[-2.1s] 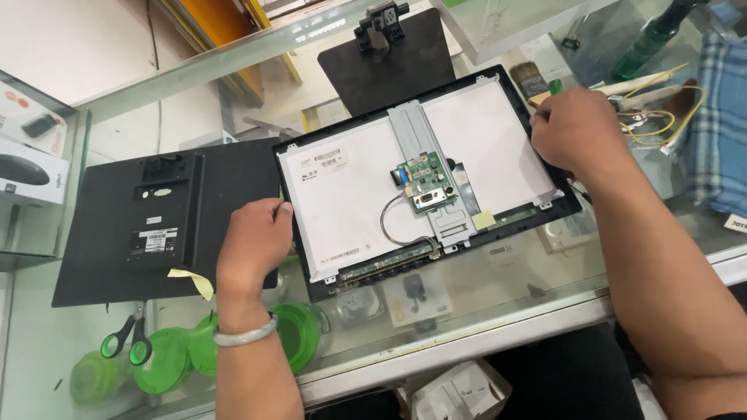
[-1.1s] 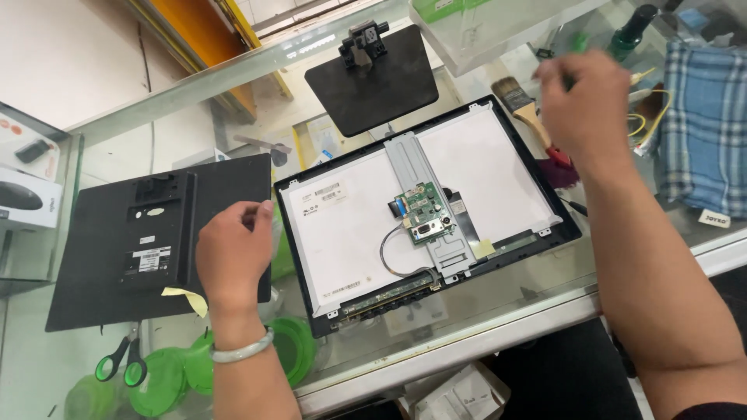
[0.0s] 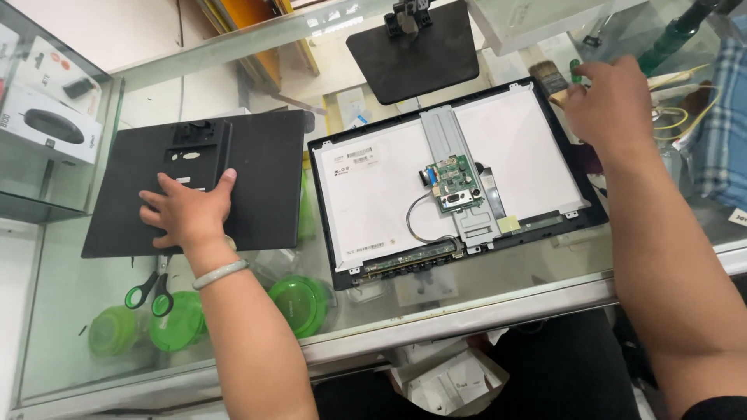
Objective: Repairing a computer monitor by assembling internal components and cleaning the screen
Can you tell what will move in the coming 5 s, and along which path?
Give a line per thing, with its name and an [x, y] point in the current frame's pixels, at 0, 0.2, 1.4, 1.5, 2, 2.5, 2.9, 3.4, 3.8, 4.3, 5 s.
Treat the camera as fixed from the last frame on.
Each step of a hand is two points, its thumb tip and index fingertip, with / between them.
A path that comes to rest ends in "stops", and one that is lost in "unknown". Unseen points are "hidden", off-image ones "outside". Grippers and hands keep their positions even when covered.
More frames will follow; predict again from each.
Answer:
black monitor back cover: [198, 183] [200, 187] [396, 57] [404, 58] [407, 85] [384, 63] [393, 64] [277, 42] [237, 67] [242, 71] [236, 75]
strip of yellow tape: [230, 243] [234, 242] [439, 161] [454, 162] [475, 171] [471, 133] [462, 136] [480, 138] [411, 229] [410, 246] [408, 245]
left hand: [230, 171]/[161, 179] [226, 172]/[156, 178] [260, 142]/[231, 119] [228, 135]/[190, 119] [259, 141]/[271, 129] [235, 135]/[245, 115] [243, 136]/[255, 116] [185, 147]/[189, 124] [167, 141]/[176, 132] stops
right hand: [574, 84]/[580, 70] [573, 77]/[581, 65] [554, 82]/[554, 41] [560, 72]/[565, 40] [559, 73]/[532, 44] [474, 135]/[471, 118] [476, 128]/[475, 131] [482, 140]/[488, 133] [421, 221]/[417, 219] [416, 239]/[419, 239] [419, 240]/[418, 232]

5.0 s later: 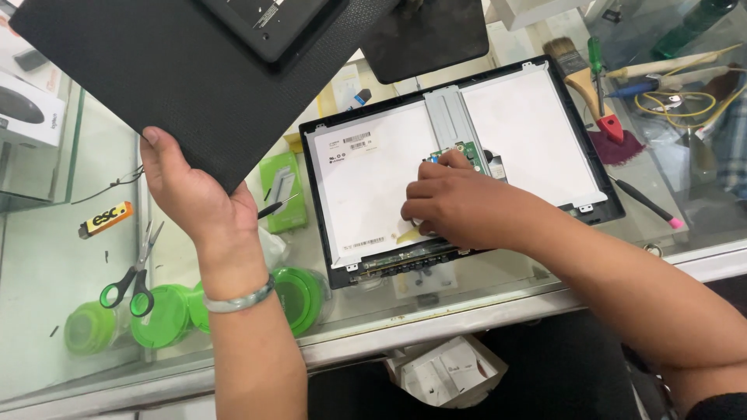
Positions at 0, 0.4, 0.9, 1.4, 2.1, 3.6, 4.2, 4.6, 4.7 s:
black monitor back cover: [216, 41] [215, 40] [220, 38] [230, 38] [294, 26] outside [421, 84] [436, 134] [433, 137]
left hand: [140, 121]/[153, 109] [137, 121]/[153, 109] [146, 134]/[152, 109] [154, 139]/[155, 113] [181, 130]/[199, 100] [175, 132]/[184, 99] [221, 131]/[242, 109] [231, 136]/[256, 116] [177, 134]/[243, 113]
right hand: [421, 230]/[421, 221] [424, 239]/[433, 245] [432, 265]/[413, 231] [423, 263]/[391, 233] [646, 34]/[624, 11] outside outside [662, 32]/[592, 17] [655, 35]/[595, 4]

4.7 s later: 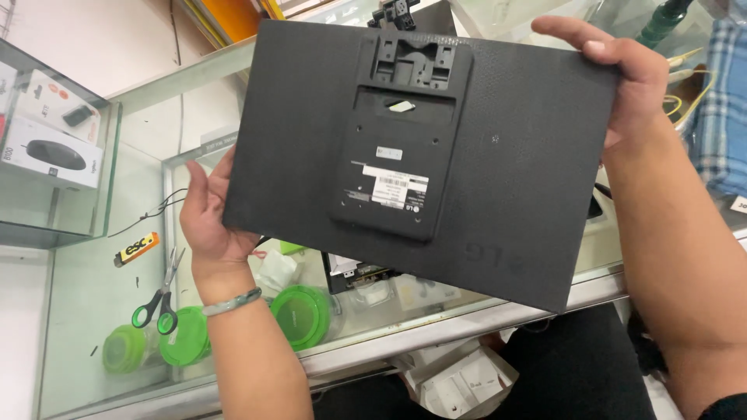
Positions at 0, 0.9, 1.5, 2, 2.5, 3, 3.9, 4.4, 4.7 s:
black monitor back cover: [409, 152] [395, 124] [414, 222] [278, 66] [133, 78] [43, 120] [65, 96] [87, 90] [97, 77]
paintbrush with red-tipped wooden handle: [556, 98] [556, 98] [556, 98] [556, 98] [556, 98] [556, 98] [556, 91] [596, 97] [595, 127]
left hand: [189, 164]/[244, 143] [281, 181]/[304, 151] [162, 192]/[265, 150] [198, 186]/[208, 147] [149, 191]/[168, 164] [144, 193]/[150, 173] [165, 183]/[165, 173] [169, 181]/[172, 169] [173, 178]/[179, 169]
right hand: [596, 49]/[543, 26] [621, 6]/[528, 9] [529, 79]/[503, 37] [668, 5]/outside [618, 109]/[600, 98] [437, 186]/[429, 181] [590, 124]/[608, 112] [626, 106]/[638, 92] [639, 100]/[640, 91]

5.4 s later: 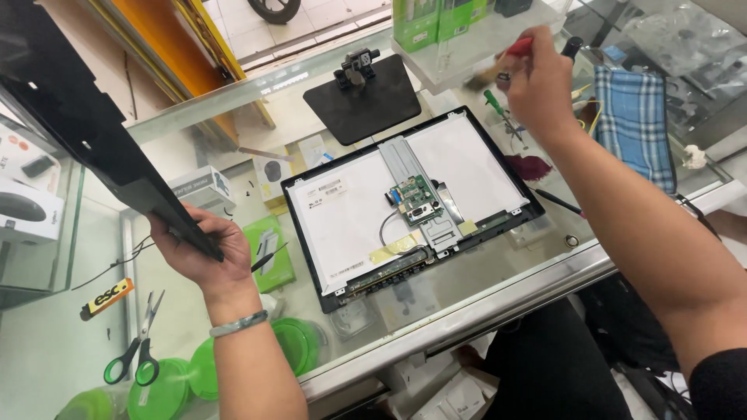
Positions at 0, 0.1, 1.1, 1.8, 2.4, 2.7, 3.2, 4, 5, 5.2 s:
LCD monitor panel with circuit board: [411, 204] [411, 204] [416, 206] [406, 224] [403, 225] [403, 225] [407, 216] [429, 226] stops
black monitor back cover: [82, 117] [82, 118] [111, 117] [151, 87] [158, 90] [164, 82] [162, 78] [352, 108] [385, 175] [388, 179]
paintbrush with red-tipped wooden handle: [500, 62] [481, 67] [523, 158] [503, 154] [485, 151] [485, 147] hidden hidden hidden hidden
left hand: [158, 217]/[164, 210] [158, 217]/[166, 210] [170, 207]/[179, 212] [191, 185]/[205, 195] [194, 184]/[208, 190] [197, 181]/[211, 187] [200, 181]/[212, 187] [243, 173]/[251, 159] [262, 201]/[263, 203] [270, 208]/[274, 220]
right hand: [514, 62]/[513, 50] [513, 42]/[519, 38] [467, 118]/[479, 112] [458, 130]/[469, 132] [499, 163]/[497, 161] [508, 150]/[506, 150] [463, 146]/[452, 142] [513, 71]/[482, 84] [472, 125]/[469, 125] [473, 130]/[475, 128]

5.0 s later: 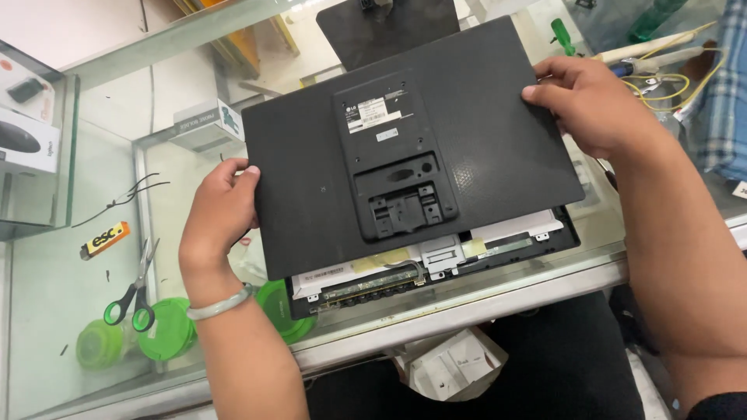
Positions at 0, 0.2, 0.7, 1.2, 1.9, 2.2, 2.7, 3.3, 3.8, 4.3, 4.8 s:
black monitor back cover: [400, 149] [404, 155] [417, 184] [418, 190] [415, 197] [413, 197] [414, 197] [412, 198] [412, 198] stops
left hand: [251, 170]/[257, 167] [261, 179]/[268, 190] [275, 198]/[277, 206] [282, 207]/[274, 213] [278, 221]/[272, 221] [274, 224]/[270, 221] [274, 227]/[270, 224] [273, 234]/[270, 226] [275, 235]/[269, 219] [274, 225]/[267, 214] [280, 221]/[269, 216]
right hand: [527, 90]/[523, 89] [527, 99]/[531, 94] [527, 111]/[548, 138] [524, 123]/[556, 150] [528, 133]/[554, 154] [525, 132]/[554, 154] [522, 132]/[551, 150] [519, 146]/[551, 147] [517, 144]/[551, 150] [511, 135]/[544, 166] [513, 149]/[555, 150]

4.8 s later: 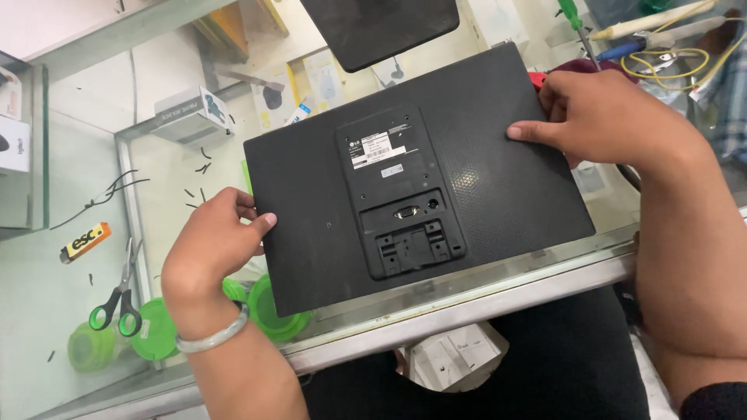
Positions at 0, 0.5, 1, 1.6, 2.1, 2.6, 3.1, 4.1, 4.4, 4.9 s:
LCD monitor panel with circuit board: hidden hidden hidden hidden hidden [367, 112] [388, 9] [421, 141] [427, 134] [453, 149]
black monitor back cover: [406, 181] [405, 182] [406, 180] [397, 165] [378, 144] [371, 119] [391, 133] [420, 173] [438, 160] [456, 177]
left hand: [267, 216]/[254, 210] [268, 217]/[254, 209] [278, 215]/[258, 225] [250, 148]/[253, 160] [213, 143]/[209, 134] [188, 142]/[180, 128] [185, 179]/[162, 155] [208, 221]/[180, 212] [233, 222]/[230, 204] [256, 231]/[225, 206]
right hand: [513, 132]/[557, 132] [506, 155]/[544, 126] [505, 149]/[557, 156] [509, 138]/[564, 140] [516, 102]/[508, 109] [544, 82]/[534, 38] [633, 54]/[594, 25] [730, 112]/[666, 76] [636, 158]/[692, 31] [496, 185]/[523, 131]

